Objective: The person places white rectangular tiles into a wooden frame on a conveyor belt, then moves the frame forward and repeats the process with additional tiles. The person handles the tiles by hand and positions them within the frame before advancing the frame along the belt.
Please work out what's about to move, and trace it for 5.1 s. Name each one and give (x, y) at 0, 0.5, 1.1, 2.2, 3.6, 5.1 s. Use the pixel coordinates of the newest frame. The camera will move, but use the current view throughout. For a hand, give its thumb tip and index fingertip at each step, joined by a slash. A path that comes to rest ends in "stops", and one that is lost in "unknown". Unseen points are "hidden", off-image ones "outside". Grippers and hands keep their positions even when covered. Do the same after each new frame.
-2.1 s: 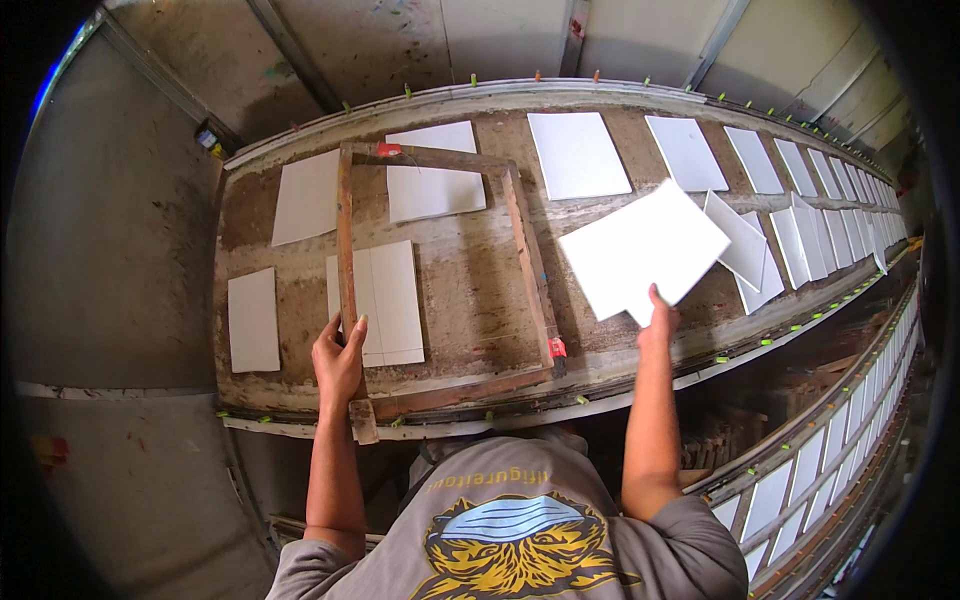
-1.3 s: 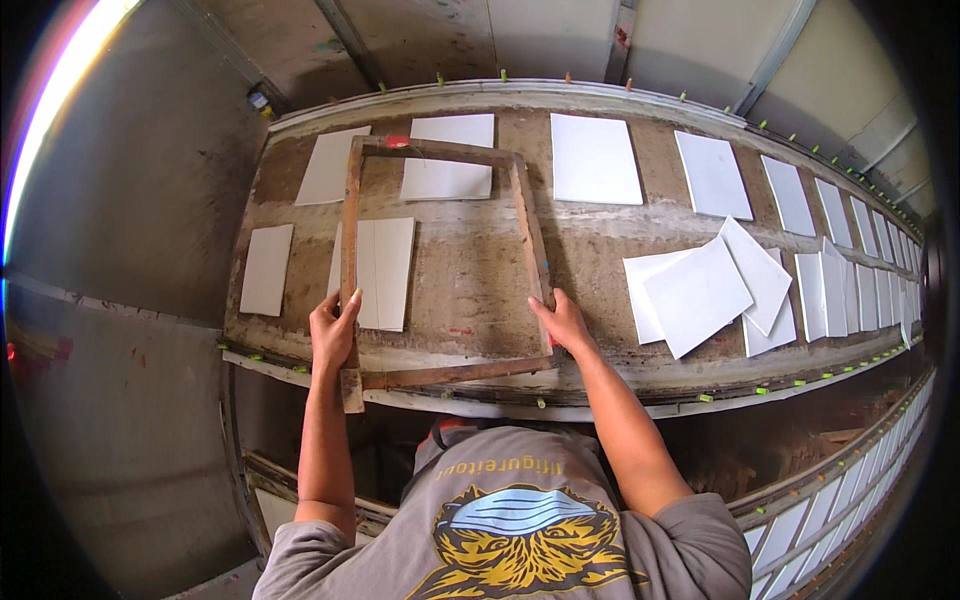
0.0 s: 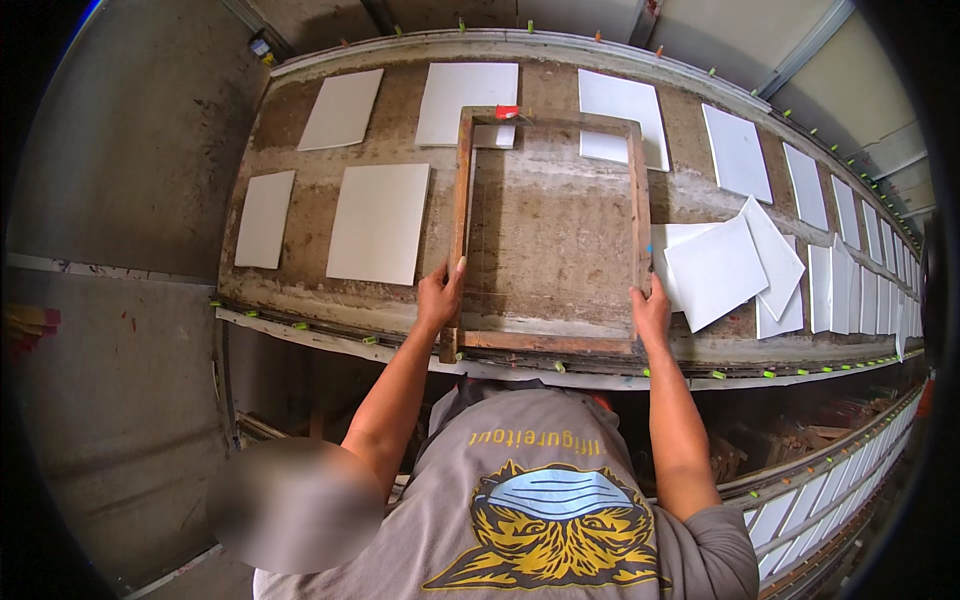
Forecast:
white rectangular tile: (715, 271) (715, 271) (715, 271) (715, 271) (711, 257) (685, 201)
white rectangular tile: (670, 258) (670, 258) (670, 258) (670, 258) (702, 282) (567, 244)
left hand: (464, 263)/(452, 260) (467, 268)/(451, 260) (468, 272)/(450, 268) (467, 288)/(455, 265) (462, 287)/(453, 263) (516, 252)/(517, 243)
right hand: (633, 288)/(652, 271) (631, 295)/(652, 282) (632, 296)/(651, 283) (633, 298)/(653, 286) (739, 300)/(741, 306) (624, 246)/(654, 193)

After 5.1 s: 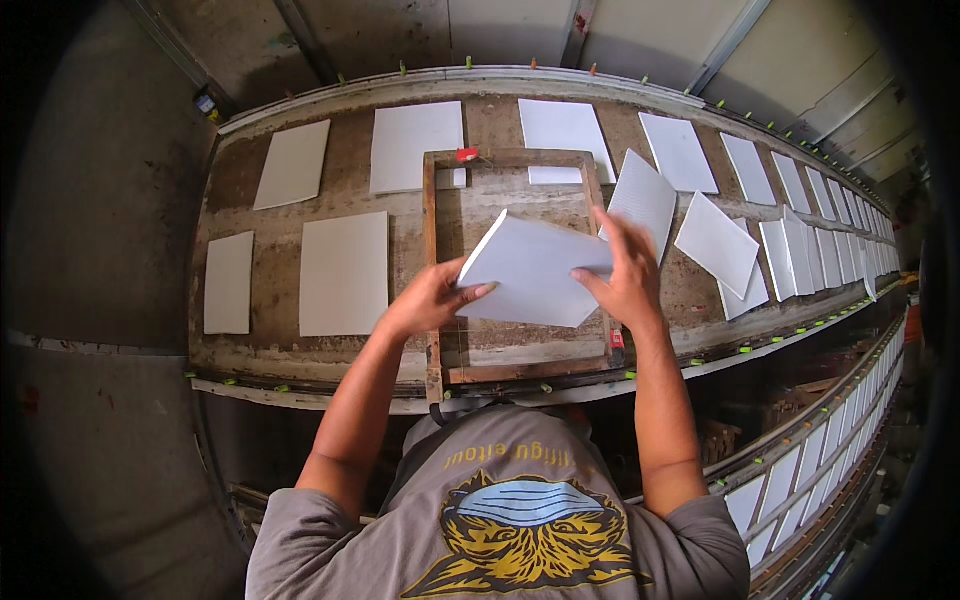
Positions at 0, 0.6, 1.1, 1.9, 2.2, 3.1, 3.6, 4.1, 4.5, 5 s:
white rectangular tile: (535, 271) (516, 250) (504, 263) stops
left hand: (488, 287)/(486, 278) (441, 280)/(419, 263) (445, 285)/(420, 263) (455, 296)/(419, 262) (456, 297)/(419, 263) (455, 297)/(419, 262) (456, 299)/(419, 263) (462, 303)/(419, 267) stops
right hand: (588, 264)/(610, 210) (544, 254)/(566, 232) (532, 266)/(551, 241) (528, 271)/(552, 249) (529, 272)/(553, 251) (530, 274)/(551, 252) (527, 275)/(550, 254) (507, 287)/(510, 253) (478, 240)/(482, 206) (460, 237)/(464, 206)

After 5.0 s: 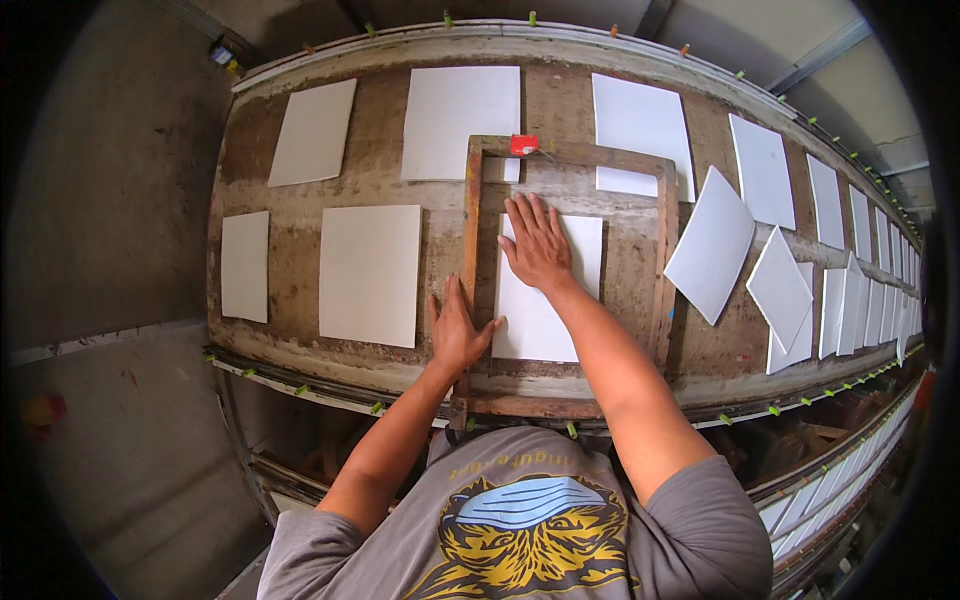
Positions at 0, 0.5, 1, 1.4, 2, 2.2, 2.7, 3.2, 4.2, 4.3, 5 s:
wooden frame: (569, 273) (564, 275) (565, 274) (568, 273) (566, 273) (567, 272) (566, 274) (566, 280) (551, 266) (551, 264) (538, 254)
white rectangular tile: (710, 244) (710, 244) (710, 244) (710, 244) (710, 244) (710, 244) (710, 244) (710, 244) (711, 243) (708, 240) (784, 279)
white rectangular tile: (780, 288) (780, 288) (780, 288) (780, 288) (780, 288) (780, 288) (780, 288) (780, 288) (780, 288) (780, 288) (755, 280)
left hand: (498, 321)/(452, 275) (495, 319)/(448, 274) (495, 316)/(449, 271) (497, 316)/(451, 272) (497, 316)/(451, 271) (498, 316)/(452, 271) (497, 314)/(449, 269) (498, 304)/(451, 262) (448, 308)/(435, 319) (448, 307)/(433, 317) (433, 304)/(419, 311)
right hand: (504, 236)/(512, 199) (542, 253)/(560, 212) (545, 302)/(566, 259) (541, 261)/(555, 223) (501, 251)/(513, 213) (523, 278)/(536, 238) (549, 263)/(569, 225) (613, 331)/(630, 305) (670, 307)/(697, 284) (679, 298)/(706, 270) (785, 314)/(786, 323)

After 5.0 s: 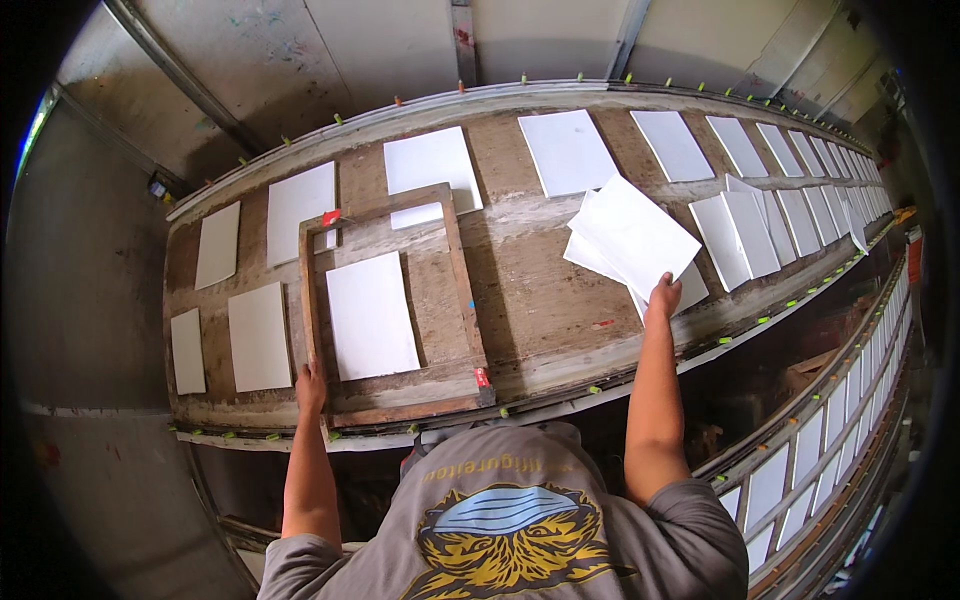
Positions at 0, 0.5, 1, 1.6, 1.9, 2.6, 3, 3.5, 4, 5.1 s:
wooden frame: (391, 304) (382, 310) (384, 308) (384, 311) (385, 315) (392, 311) (381, 319) (380, 328) (379, 335) (390, 325)
white rectangular tile: (636, 235) (627, 234) (706, 237) (582, 165) (570, 145) (571, 146) (568, 145) (538, 108) (498, 102) (493, 100)
white rectangular tile: (607, 252) (609, 242) (690, 239) (562, 172) (555, 155) (559, 159) (556, 157) (529, 116) (490, 107) (485, 102)
left hand: (311, 360)/(311, 371) (307, 362)/(305, 373) (307, 358)/(306, 368) (309, 363)/(307, 374) (310, 366)/(309, 377) (313, 362)/(313, 375) (308, 369)/(305, 381) (308, 375)/(306, 387) (309, 380)/(309, 394) (313, 374)/(313, 387)
right hand: (657, 268)/(671, 277) (656, 260)/(656, 266) (708, 266)/(697, 268) (603, 192)/(595, 199) (594, 169)/(591, 177) (574, 205)/(588, 215) (598, 170)/(603, 188) (546, 150)/(543, 152) (481, 143)/(475, 148) (463, 265)/(482, 261)

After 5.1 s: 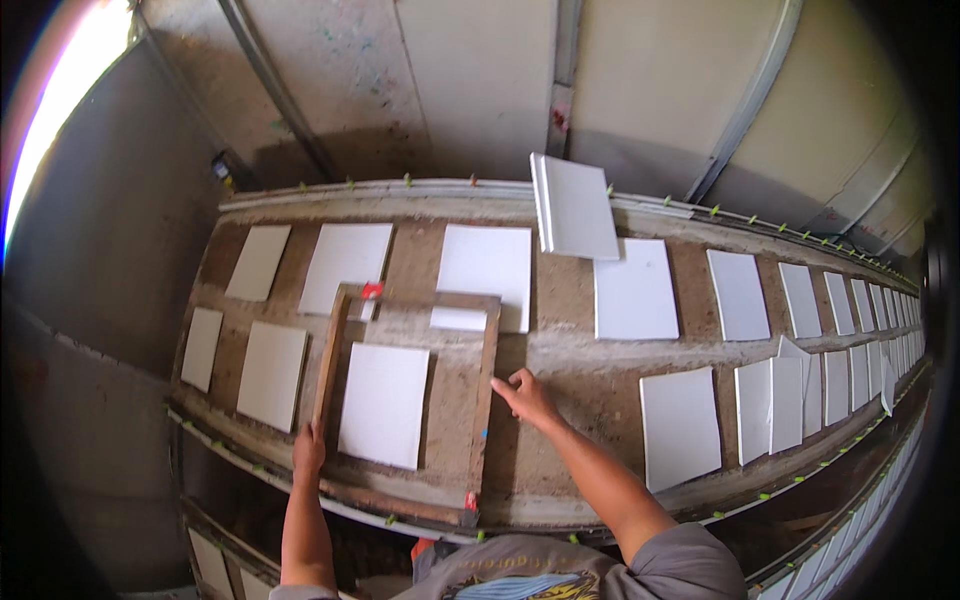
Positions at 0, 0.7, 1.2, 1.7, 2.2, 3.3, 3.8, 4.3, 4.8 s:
wooden frame: (406, 400) (400, 382) (519, 396) (549, 411) (560, 411) (565, 412) stops
white rectangular tile: (679, 427) (679, 427) (679, 427) (679, 427) (679, 427) (679, 427) (679, 426) (728, 405) (614, 405)
left hand: (316, 421)/(313, 429) (304, 410)/(308, 419) (410, 428)/(410, 442) (450, 440)/(449, 454) (463, 442)/(459, 457) (469, 446)/(463, 450) (479, 456)/(459, 440) (484, 454)/(466, 440) (487, 454)/(469, 438)
right hand: (495, 380)/(516, 376) (484, 413)/(511, 375) (617, 414)/(640, 381) (634, 426)/(653, 397) (641, 425)/(661, 398) (642, 424)/(662, 398) (691, 419)/(714, 411) (758, 412)/(771, 411) (657, 409)/(673, 394)

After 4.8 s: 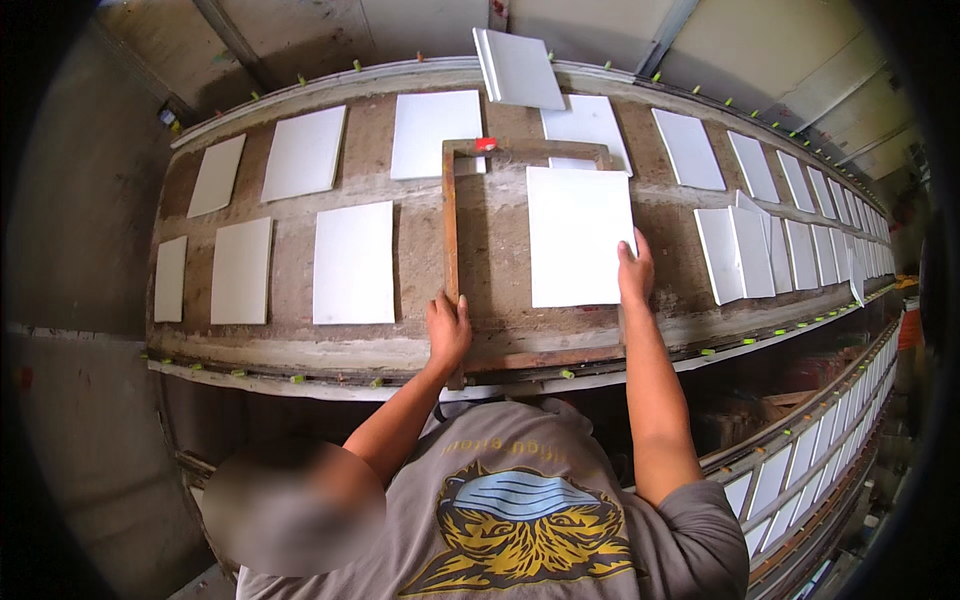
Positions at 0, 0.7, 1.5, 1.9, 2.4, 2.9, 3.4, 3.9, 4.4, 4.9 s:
white rectangular tile: (581, 237) (554, 239) (674, 238) (674, 238) (674, 236) (678, 227) (554, 232) (526, 244) (526, 251) (526, 255)
left hand: (463, 301)/(442, 289) (463, 333)/(438, 302) (454, 340)/(433, 307) (454, 340)/(435, 306) (455, 339)/(432, 308) (453, 296)/(433, 276) (460, 297)/(437, 275) stops
right hand: (624, 242)/(637, 229) (592, 242)/(606, 236) (618, 274)/(634, 278) (614, 289)/(628, 288) (646, 271)/(666, 277) (701, 251)/(709, 255) (596, 248)/(608, 227) (566, 261)/(576, 240) (566, 266)/(577, 245) (565, 268)/(576, 247)

